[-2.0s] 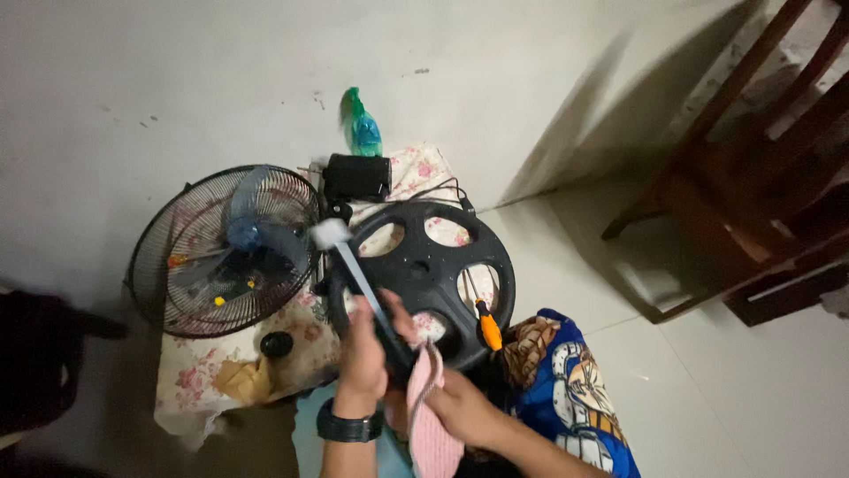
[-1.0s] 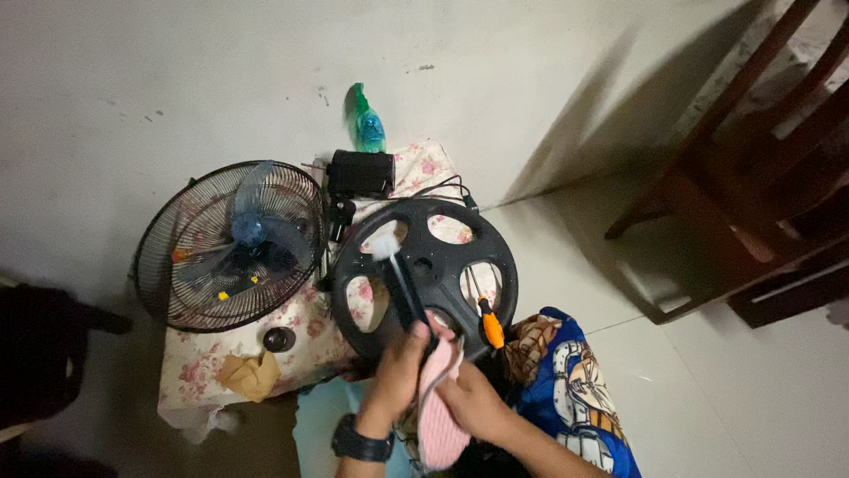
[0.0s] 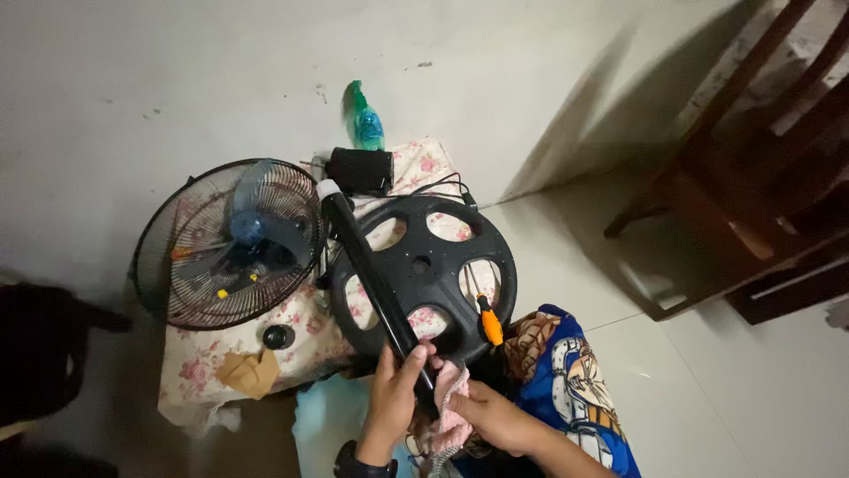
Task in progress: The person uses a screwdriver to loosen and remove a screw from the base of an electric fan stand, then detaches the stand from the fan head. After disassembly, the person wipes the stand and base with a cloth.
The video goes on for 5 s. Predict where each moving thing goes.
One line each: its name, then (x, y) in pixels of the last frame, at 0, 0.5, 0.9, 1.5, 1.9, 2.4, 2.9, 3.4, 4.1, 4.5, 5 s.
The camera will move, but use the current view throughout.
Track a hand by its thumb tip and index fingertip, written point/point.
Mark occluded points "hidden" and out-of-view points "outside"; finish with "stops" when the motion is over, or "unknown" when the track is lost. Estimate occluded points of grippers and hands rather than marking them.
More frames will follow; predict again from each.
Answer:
black fan stand pole: (389, 312) (400, 311) (400, 313) (411, 316) (414, 312) (417, 313) (461, 292) (455, 290) (482, 288) (450, 301) (450, 312)
pink cloth: (450, 409) (452, 413) (456, 422) (456, 422) (458, 420) (460, 419) (473, 389) (463, 379) (469, 297) (458, 378) (458, 359)
left hand: (421, 346)/(426, 339) (430, 362)/(414, 336) (422, 364)/(430, 347) (431, 361)/(426, 346) (428, 362)/(434, 345) (437, 363)/(434, 345) (446, 365)/(433, 347) (481, 391)/(470, 356) (478, 395)/(463, 377) (478, 407)/(468, 383) (477, 389)/(458, 358)
right hand: (448, 400)/(433, 393) (446, 417)/(437, 402) (445, 422)/(432, 399) (444, 415)/(437, 406) (445, 413)/(436, 402) (448, 411)/(438, 397) (466, 374)/(459, 365) (452, 368)/(444, 354) (464, 285)/(457, 276) (457, 380)/(443, 367) (452, 374)/(435, 351)

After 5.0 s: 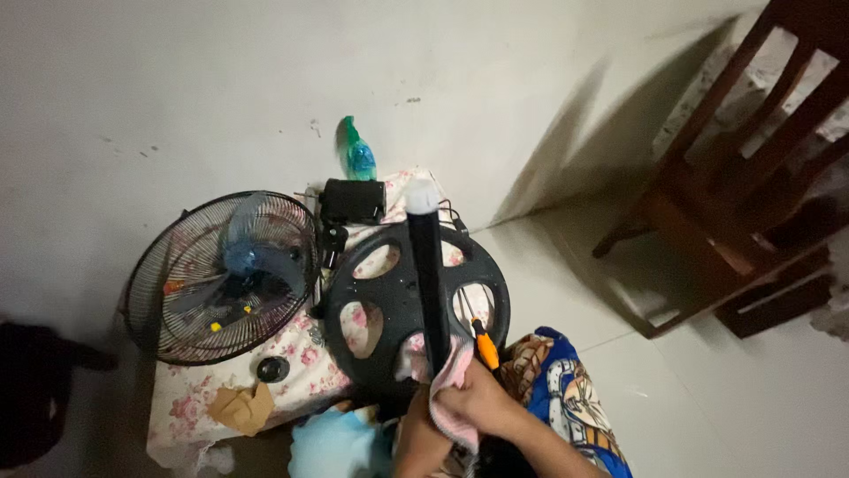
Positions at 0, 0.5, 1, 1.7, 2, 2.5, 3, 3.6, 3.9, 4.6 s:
black fan stand pole: (436, 335) (450, 321) (463, 337) (437, 327) (452, 327) (437, 327) (443, 343) (420, 325) (444, 343) (420, 331)
pink cloth: (446, 382) (450, 395) (460, 268) (449, 395) (452, 389) (444, 390) (441, 279) (429, 393) (441, 276) (428, 384)
left hand: (466, 412)/(447, 381) (468, 417)/(462, 393) (475, 410)/(464, 389) (468, 424)/(454, 399) (466, 412)/(448, 387) (462, 421)/(453, 405) (466, 429)/(458, 430) (453, 429)/(450, 417) (466, 432)/(461, 437) (449, 415)/(443, 403)
right hand: (441, 397)/(423, 375) (443, 394)/(426, 387) (463, 243)/(455, 251) (446, 393)/(432, 380) (447, 386)/(440, 380) (434, 390)/(424, 384) (442, 246)/(436, 255) (426, 377)/(419, 381) (441, 245)/(433, 265) (425, 378)/(421, 372)

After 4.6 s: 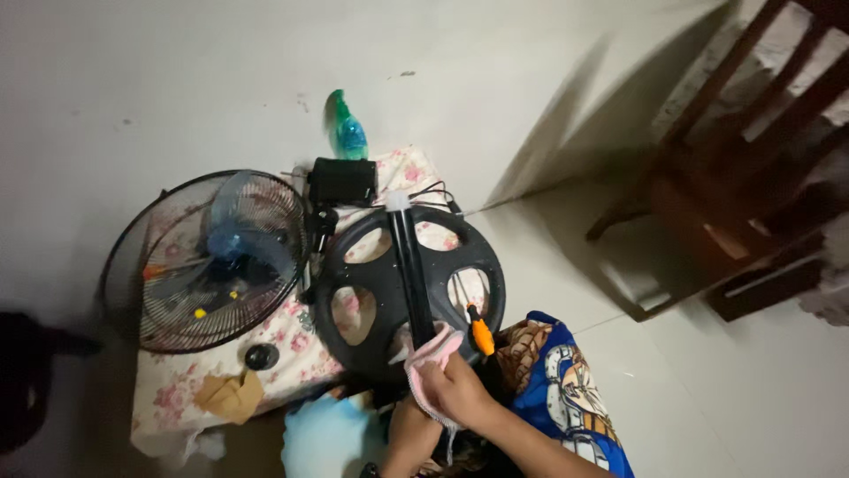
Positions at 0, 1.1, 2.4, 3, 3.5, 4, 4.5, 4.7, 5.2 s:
black fan stand pole: (419, 316) (458, 375) (415, 330) (322, 367) (458, 310) (518, 323) (503, 334) (491, 337) (489, 352)
pink cloth: (427, 369) (490, 316) (440, 391) (423, 449) (448, 423) (543, 327) (569, 292) (528, 326) (522, 344)
left hand: (447, 400)/(440, 387) (474, 411)/(462, 397) (386, 370)/(375, 344) (264, 332)/(306, 307) (469, 348)/(436, 299) (488, 369)/(496, 315) (459, 366)/(489, 325) (450, 366)/(485, 328) (486, 395)/(482, 335)
right hand: (424, 363)/(420, 357) (487, 352)/(484, 335) (431, 389)/(424, 380) (417, 453)/(407, 439) (454, 400)/(440, 391) (561, 319)/(529, 295) (599, 272)/(561, 261) (542, 302)/(513, 295) (552, 314)/(509, 313)

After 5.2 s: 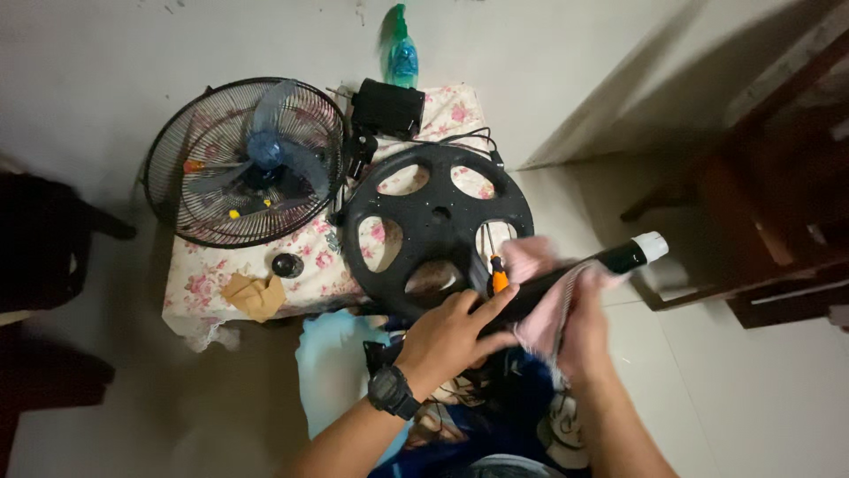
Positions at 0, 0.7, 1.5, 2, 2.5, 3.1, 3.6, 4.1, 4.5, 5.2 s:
black fan stand pole: (517, 303) (486, 311) (464, 290) (401, 296) (388, 268) (459, 260) (479, 279) (494, 275) (553, 252) (574, 271)
pink cloth: (550, 303) (492, 335) (381, 292) (370, 254) (409, 223) (443, 202) (436, 247) (459, 255) (523, 243) (474, 276)
left hand: (509, 342)/(515, 284) (460, 353)/(484, 291) (357, 301)/(372, 287) (344, 254)/(336, 243) (412, 246)/(390, 220) (484, 272)/(475, 233) (454, 302)/(449, 243) (464, 282)/(462, 256) (535, 245)/(531, 231) (579, 306)/(580, 303)
right hand: (589, 278)/(543, 271) (586, 286)/(549, 273) (553, 319)/(529, 307) (515, 353)/(478, 333) (467, 341)/(473, 299) (461, 293)/(469, 261) (456, 310)/(460, 285) (457, 299)/(458, 270) (485, 277)/(491, 258) (487, 286)/(472, 276)

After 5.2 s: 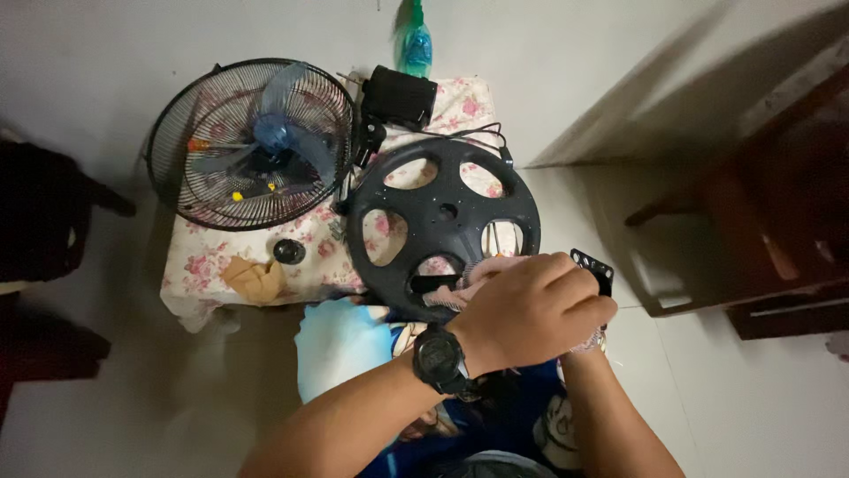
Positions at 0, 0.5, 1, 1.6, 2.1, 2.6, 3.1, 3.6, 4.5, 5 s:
black fan stand pole: (584, 276) (593, 282) (499, 277) (432, 299) (421, 308) (419, 330) (426, 317) (428, 333) (422, 340) (436, 330)
pink cloth: (484, 279) (485, 285) (495, 324) (435, 352) (397, 350) (385, 357) (402, 362) (407, 348) (390, 361) (402, 359)
left hand: (592, 315)/(594, 312) (599, 339)/(605, 330) (469, 272)/(477, 233) (398, 303)/(390, 263) (389, 286)/(395, 262) (404, 297)/(416, 283) (394, 314)/(398, 276) (424, 305)/(419, 272) (391, 309)/(395, 306) (421, 292)/(410, 305)
right hand: (493, 287)/(478, 276) (496, 291)/(484, 274) (459, 307)/(450, 284) (418, 309)/(414, 268) (411, 309)/(415, 281) (413, 307)/(416, 289) (418, 299)/(421, 281) (416, 309)/(421, 286) (414, 315)/(419, 291) (423, 302)/(429, 283)

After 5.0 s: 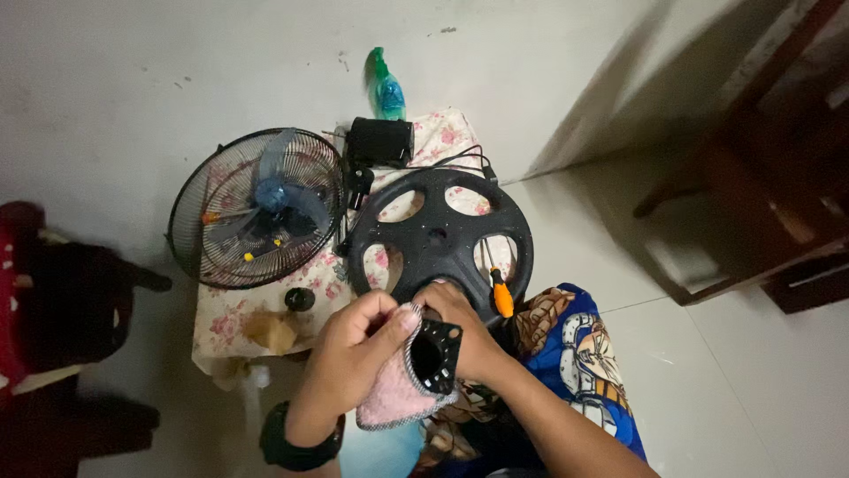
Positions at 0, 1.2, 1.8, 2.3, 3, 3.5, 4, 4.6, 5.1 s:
black fan stand pole: (432, 352) (411, 288) (422, 281) (401, 282) (412, 279) (432, 281) (431, 296) (435, 315) (441, 296)
pink cloth: (398, 382) (450, 306) (457, 284) (460, 303) (451, 319) (430, 339) (454, 339) (464, 332) (473, 335)
left hand: (407, 318)/(400, 331) (443, 287)/(438, 270) (446, 307)/(446, 277) (429, 290)/(428, 270) (438, 287)/(431, 261) (455, 297)/(448, 270) (446, 294)/(448, 271) (459, 325)/(450, 280) (462, 305)/(446, 253)
right hand: (417, 326)/(419, 308) (428, 312)/(423, 282) (451, 287)/(445, 275) (482, 283)/(476, 286) (490, 276)/(483, 262) (463, 337)/(436, 312) (482, 332)/(457, 311) (499, 308)/(443, 284) (473, 299)/(450, 262)

